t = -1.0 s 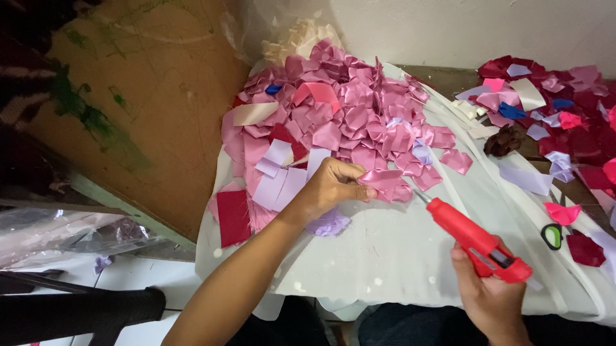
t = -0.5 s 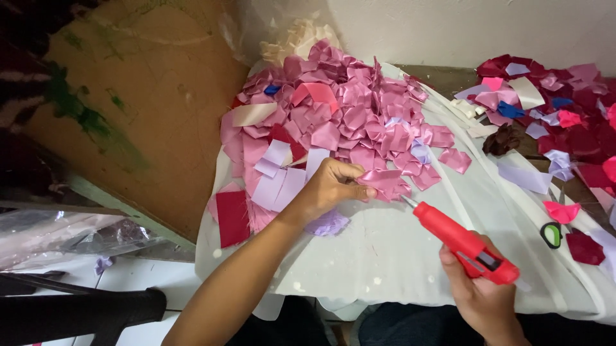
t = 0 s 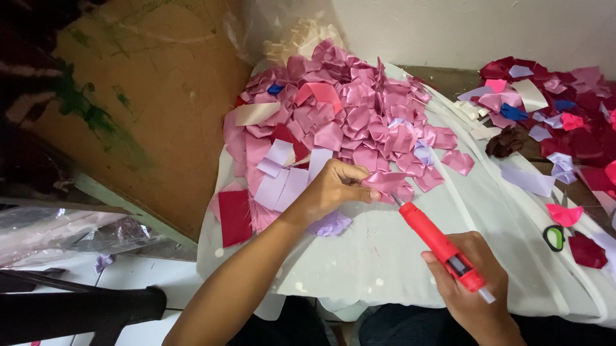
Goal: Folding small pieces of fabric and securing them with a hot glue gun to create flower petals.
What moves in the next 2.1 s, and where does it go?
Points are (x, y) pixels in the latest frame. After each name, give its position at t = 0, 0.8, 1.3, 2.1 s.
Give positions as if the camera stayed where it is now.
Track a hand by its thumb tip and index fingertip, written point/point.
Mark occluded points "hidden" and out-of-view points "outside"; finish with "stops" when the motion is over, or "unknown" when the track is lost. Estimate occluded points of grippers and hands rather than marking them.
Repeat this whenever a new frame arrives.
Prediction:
red hot glue gun: (440, 246) (541, 244) (449, 241) (437, 231)
pink satin fabric piece: (385, 182) (383, 175) (376, 163) (380, 165)
left hand: (382, 197)/(341, 190) (380, 190)/(344, 191) (373, 178)/(364, 185) (376, 176)/(375, 175)
right hand: (428, 255)/(441, 247) (528, 269)/(508, 259) (442, 248)/(455, 240) (379, 185)/(375, 177)

